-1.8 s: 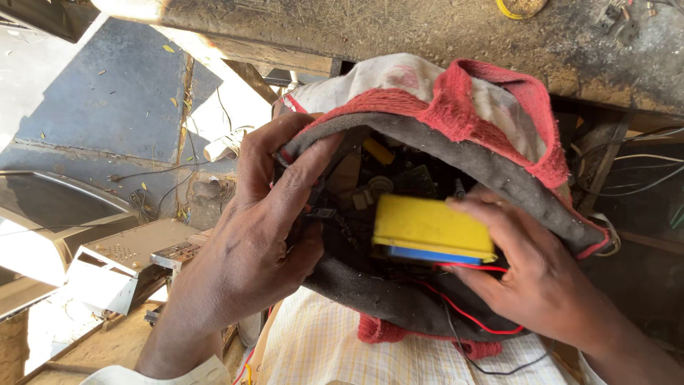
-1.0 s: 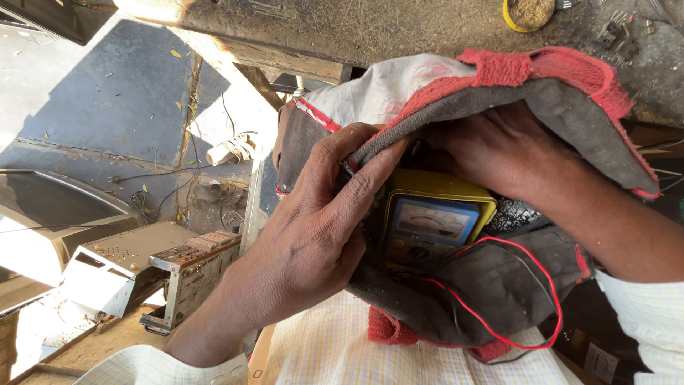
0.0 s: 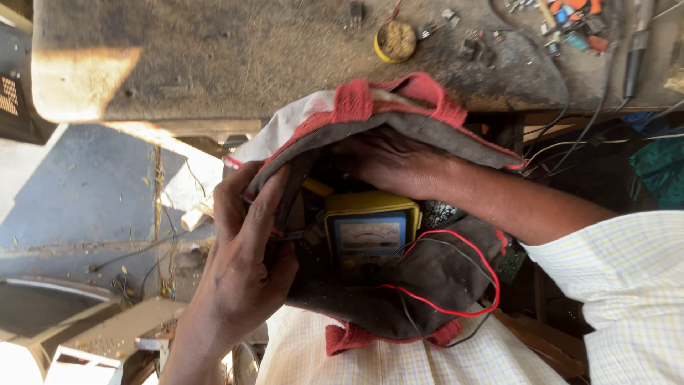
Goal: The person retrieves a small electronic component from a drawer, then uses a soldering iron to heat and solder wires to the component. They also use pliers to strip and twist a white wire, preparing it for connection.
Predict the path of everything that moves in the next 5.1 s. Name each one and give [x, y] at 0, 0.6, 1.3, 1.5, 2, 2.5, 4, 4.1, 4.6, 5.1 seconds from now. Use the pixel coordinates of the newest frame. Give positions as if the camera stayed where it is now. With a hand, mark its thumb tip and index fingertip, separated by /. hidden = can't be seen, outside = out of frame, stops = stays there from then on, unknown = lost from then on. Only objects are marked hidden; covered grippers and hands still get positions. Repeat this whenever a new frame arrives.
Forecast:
cloth bag with red handles: [374, 198] [371, 211] [364, 231] [388, 236] [653, 302] [634, 350] hidden hidden hidden hidden
blue solder wire spool: hidden [508, 41] [457, 58] stops
black three-legged transistor: [356, 13] [356, 13] [356, 13] [356, 13] [356, 13] [356, 13] hidden hidden outside outside
left hand: [277, 255]/[283, 169] [257, 268]/[267, 229] [249, 256]/[240, 250] [257, 253]/[240, 247] [586, 373]/outside [505, 344]/[520, 328] [361, 3]/outside outside outside outside
right hand: [355, 178]/[338, 160] [499, 62]/[516, 31] [506, 219]/[500, 184] [574, 209]/[580, 180] outside outside unknown

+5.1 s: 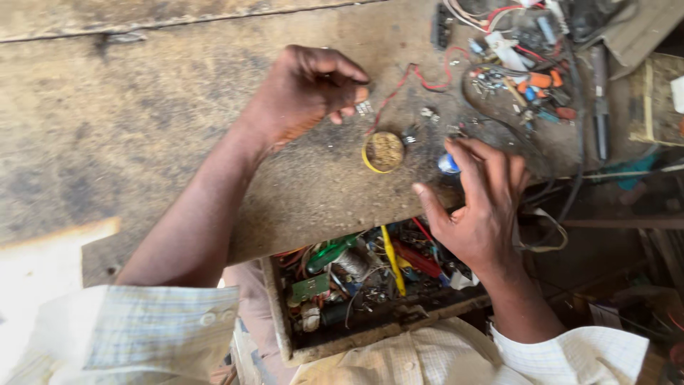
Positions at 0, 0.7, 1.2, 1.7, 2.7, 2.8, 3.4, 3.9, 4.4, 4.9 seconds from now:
blue solder wire spool: [450, 163] [450, 163] [450, 163] [450, 163] [382, 105] [382, 104] [380, 95] [373, 88] [393, 110] [459, 156]
black three-legged transistor: [362, 104] [382, 111] [381, 119] [364, 90] [353, 71] [353, 70] [350, 67] [342, 60] [359, 74] [358, 82]
round yellow flux tin: [383, 152] [401, 132] [389, 135] [375, 163] stops
left hand: [361, 89]/[370, 83] [377, 116]/[382, 103] [375, 123]/[379, 115] [355, 89]/[365, 82] [377, 98]/[371, 59] [378, 96]/[369, 56] [376, 88]/[365, 54] [374, 81]/[352, 47] [385, 97]/[374, 61] [361, 79]/[375, 74]
right hand: [421, 185]/[448, 140] [394, 158]/[423, 95] [381, 159]/[412, 104] [424, 168]/[462, 128] [388, 117]/[408, 70] [385, 118]/[408, 74] [393, 110]/[403, 97] [408, 127]/[404, 115] [390, 120]/[405, 84] [455, 165]/[467, 138]

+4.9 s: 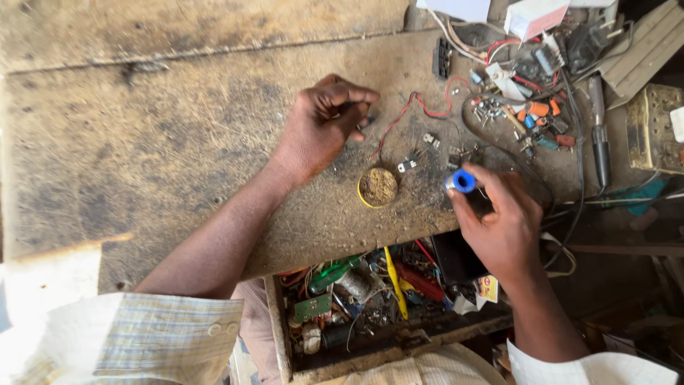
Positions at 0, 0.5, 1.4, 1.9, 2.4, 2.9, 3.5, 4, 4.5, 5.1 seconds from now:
blue solder wire spool: [461, 182] [456, 155] stops
black three-legged transistor: [362, 110] [354, 101] [366, 128] [362, 130] [364, 143] stops
soldering iron: [598, 134] [598, 134] [608, 138] [663, 171] [590, 229] [590, 226] [578, 224] stops
left hand: [364, 108]/[378, 103] [360, 110]/[362, 80] [362, 133]/[367, 127] [360, 141]/[364, 131] [357, 147]/[364, 136] stops
right hand: [456, 190]/[468, 165] [503, 177]/[532, 152] [617, 190]/[631, 174] [682, 198]/outside [621, 243]/[618, 239] [617, 240]/[614, 234] [609, 238]/[605, 234] [606, 239]/[602, 234] stops

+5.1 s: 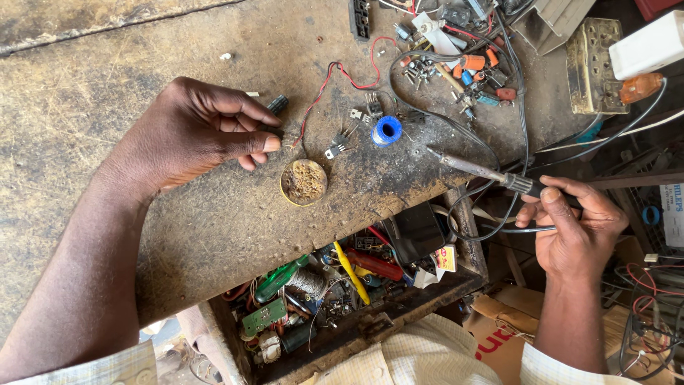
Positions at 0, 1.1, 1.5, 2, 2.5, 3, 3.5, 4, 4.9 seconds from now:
black three-legged transistor: [278, 134] [296, 137] stops
soldering iron: [518, 184] [526, 166] [441, 179] [422, 180] [419, 180] stops
left hand: [268, 139]/[278, 124] [280, 136]/[293, 126] [288, 136]/[296, 123] stops
right hand: [547, 192]/[544, 187] [563, 187]/[565, 180] [466, 189]/[476, 182] [444, 190]/[451, 182] [442, 191]/[451, 179] [441, 194]/[452, 185] stops

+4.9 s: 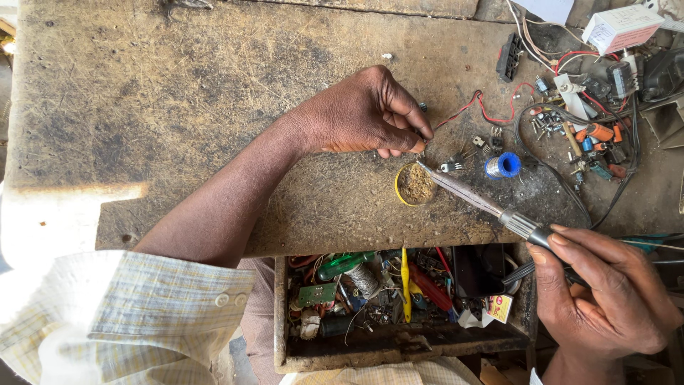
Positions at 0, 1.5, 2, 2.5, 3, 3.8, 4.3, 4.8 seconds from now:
soldering iron: [518, 225] [523, 228] [533, 231] [527, 227] [521, 229] [522, 227] [522, 228] [537, 232]
right hand: [539, 250]/[559, 238] [545, 250]/[563, 242] [555, 253]/[576, 244] [547, 251]/[567, 241] [541, 251]/[558, 247] [542, 250]/[560, 243] [543, 250]/[563, 243] [558, 262]/[580, 251]

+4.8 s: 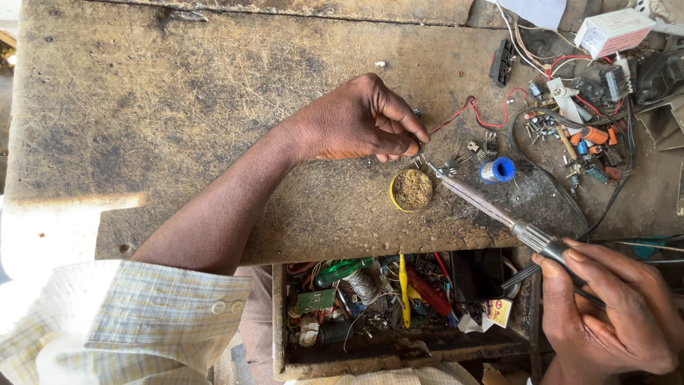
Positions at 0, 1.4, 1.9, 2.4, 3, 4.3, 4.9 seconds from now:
soldering iron: [531, 236] [520, 233] [519, 234] [522, 238] [525, 239] [520, 239] [516, 242]
left hand: [414, 150]/[427, 140] [413, 155]/[425, 146] [413, 155]/[427, 146] [413, 155]/[427, 146] [414, 153]/[428, 145] [413, 157]/[426, 148] [401, 155]/[417, 149]
right hand: [553, 266]/[575, 254] [541, 259]/[559, 249] [540, 260]/[559, 251] [544, 264]/[565, 251] [544, 264]/[565, 251] [540, 266]/[559, 258] [535, 261]/[556, 255]

